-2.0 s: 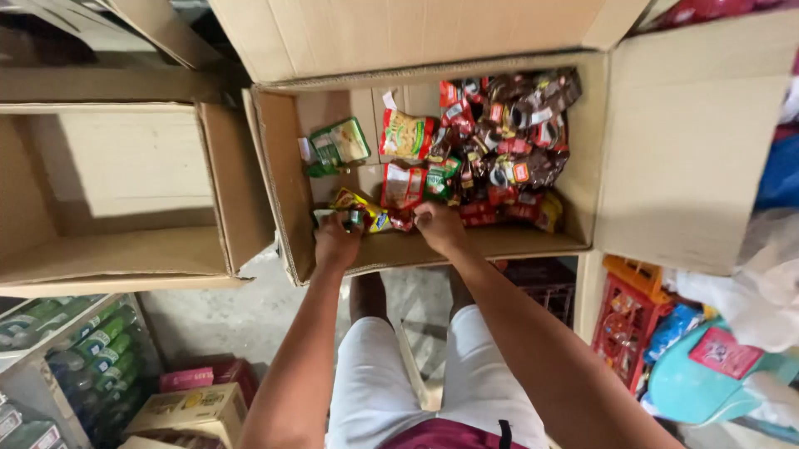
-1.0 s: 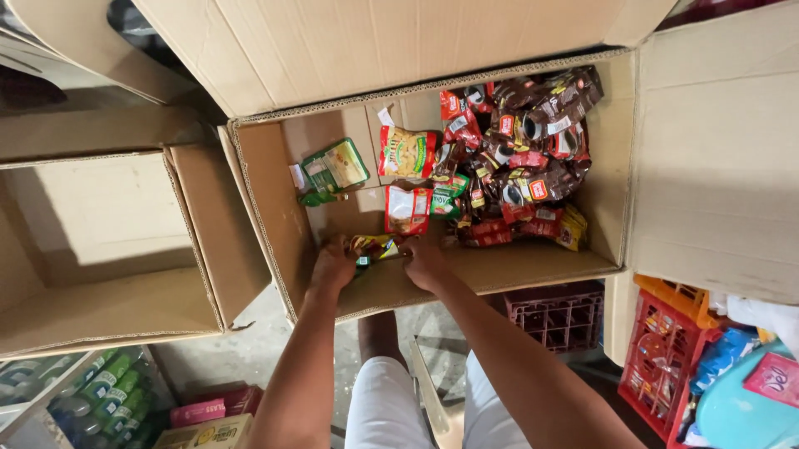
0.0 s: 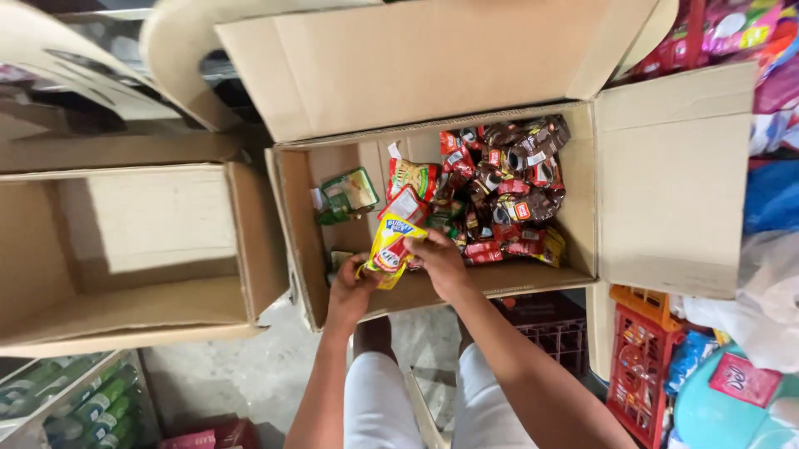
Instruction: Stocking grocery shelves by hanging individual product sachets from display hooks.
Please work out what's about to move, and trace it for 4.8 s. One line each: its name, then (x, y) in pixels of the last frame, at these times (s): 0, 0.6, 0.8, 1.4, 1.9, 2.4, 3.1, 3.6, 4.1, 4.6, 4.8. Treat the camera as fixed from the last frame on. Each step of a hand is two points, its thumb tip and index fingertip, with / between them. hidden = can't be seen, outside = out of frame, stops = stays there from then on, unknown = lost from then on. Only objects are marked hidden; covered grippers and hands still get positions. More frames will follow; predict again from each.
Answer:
yellow UFC ketchup pouch: (392, 251) (378, 402) outside hidden hidden hidden hidden hidden hidden hidden hidden
left hand: (378, 276)/(375, 258) (370, 443)/(321, 385) outside unknown
right hand: (407, 245)/(406, 238) (414, 402)/(405, 382) outside unknown

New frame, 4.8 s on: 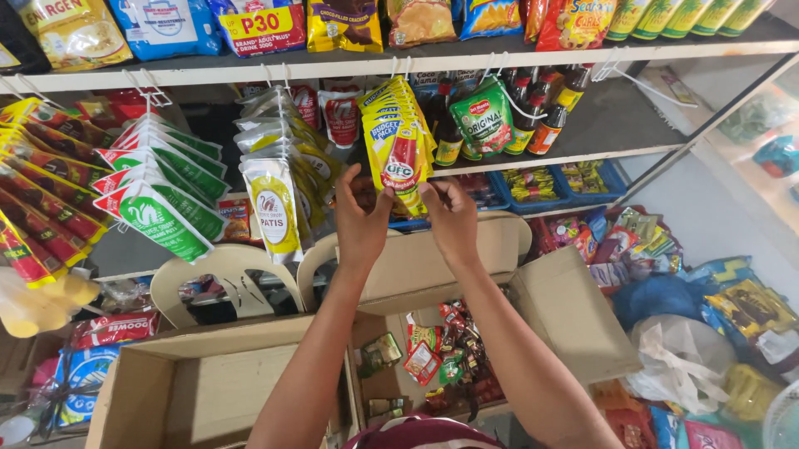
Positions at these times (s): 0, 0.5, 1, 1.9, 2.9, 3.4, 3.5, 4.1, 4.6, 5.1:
green pineapple tidbits pouch: (388, 407) (388, 407) (388, 407) (407, 412) (458, 401) (477, 378) (485, 366) (498, 336) (531, 306) (559, 257)
left hand: (389, 189)/(362, 166) (408, 299)/(387, 273) (415, 389)/(398, 370) (415, 418)/(408, 401) (458, 411)/(444, 402) (484, 387)/(476, 384) (490, 377)/(481, 374) (486, 340)/(478, 330) (535, 296)/(530, 294) (563, 246)/(554, 249)
right hand: (424, 187)/(423, 191) (430, 278)/(431, 278) (459, 371)/(460, 370) (449, 400)/(450, 395) (465, 389)/(464, 397) (497, 375)/(486, 367) (510, 367)/(495, 359) (513, 342)/(507, 329) (544, 291)/(543, 294) (586, 231)/(584, 229)

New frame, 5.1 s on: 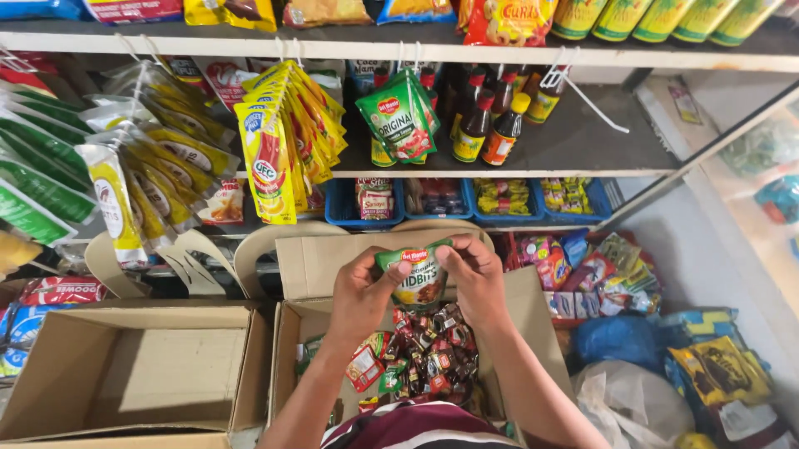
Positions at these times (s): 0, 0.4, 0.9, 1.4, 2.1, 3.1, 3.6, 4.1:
green pineapple tidbits pouch: (416, 276) (403, 220) (404, 197) (395, 179) (400, 181) (400, 194) (413, 175) (409, 178)
left hand: (405, 265)/(404, 267) (384, 207)/(387, 201) (373, 186)/(379, 174) (378, 179)/(376, 164) (387, 206)/(379, 182) (381, 171)/(375, 158) (392, 131)/(388, 132) (386, 131)/(384, 132)
right hand: (444, 251)/(443, 247) (432, 195)/(433, 193) (422, 165)/(422, 163) (392, 194)/(396, 174) (402, 170)/(404, 157) (407, 170)/(406, 169) (423, 136)/(420, 141) (416, 136)/(414, 139)

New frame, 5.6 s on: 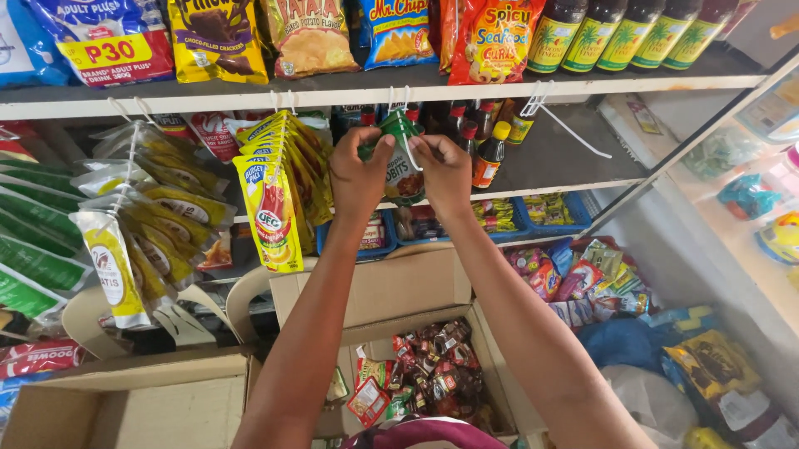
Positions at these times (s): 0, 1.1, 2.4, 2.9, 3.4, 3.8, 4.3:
green pineapple tidbits pouch: hidden outside outside outside (372, 415) (387, 407) (389, 410)
left hand: (390, 139)/(377, 132) outside/(338, 422) outside outside/(359, 441) (377, 435)/(373, 431) (389, 430)/(381, 411) (387, 407)/(388, 389)
right hand: (412, 142)/(413, 142) outside/(388, 445) outside (376, 432)/(375, 442) (385, 430)/(383, 418) (406, 403)/(405, 398) (415, 384)/(417, 377)

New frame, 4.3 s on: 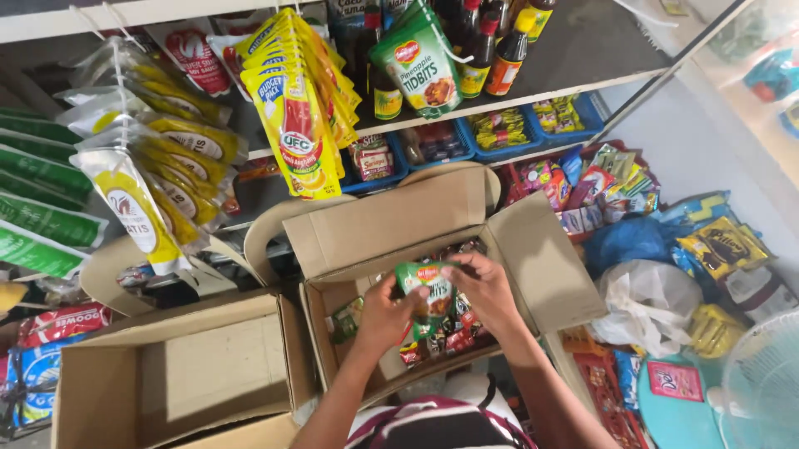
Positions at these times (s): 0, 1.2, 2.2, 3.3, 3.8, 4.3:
green pineapple tidbits pouch: (427, 292) (450, 112) (442, 113) stops
left hand: (426, 289)/(423, 276) (458, 93)/(454, 67) (442, 90)/(435, 66) (446, 87)/(445, 59) (426, 110)/(439, 60) (427, 105)/(441, 55)
right hand: (446, 271)/(446, 266) (482, 67)/(477, 71) (468, 51)/(464, 69) (473, 53)/(466, 51) stops

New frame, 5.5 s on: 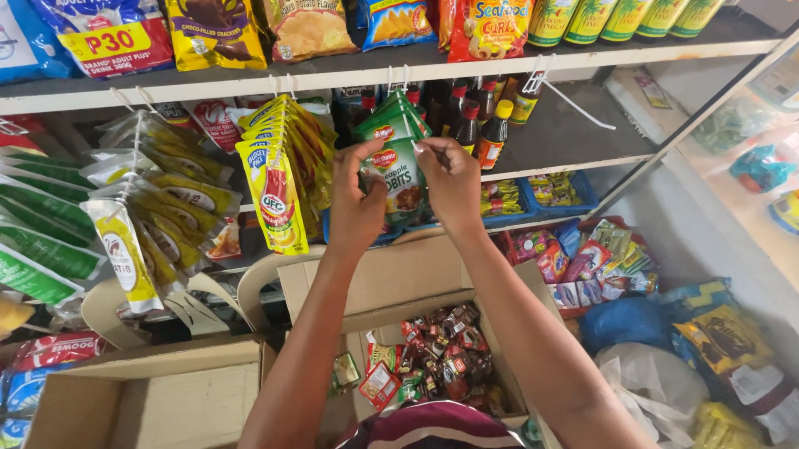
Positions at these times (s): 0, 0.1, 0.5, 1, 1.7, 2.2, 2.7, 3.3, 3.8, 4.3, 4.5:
green pineapple tidbits pouch: (396, 178) (397, 171) (397, 161) (402, 166) stops
green pineapple tidbits pouch: (345, 372) (345, 372) (345, 372) (345, 372) (345, 372) (345, 372) (345, 372) (346, 381) (356, 405) (372, 397) (380, 388)
left hand: (376, 182)/(381, 145) (379, 178)/(377, 141) (382, 171)/(368, 137) (390, 221)/(360, 192) (368, 413)/(361, 398) (359, 435)/(354, 424) (341, 414)/(323, 403) (345, 397)/(334, 389) (353, 429)/(350, 426) (365, 431)/(365, 428) (370, 416)/(365, 416)
right hand: (420, 148)/(419, 145) (418, 144)/(418, 144) (413, 136)/(412, 135) (428, 193)/(432, 190) (390, 371)/(392, 363) (389, 396)/(389, 390) (360, 400)/(362, 383) (354, 390)/(366, 376) (345, 405)/(357, 400) (379, 402)/(394, 383) (388, 403)/(404, 378)

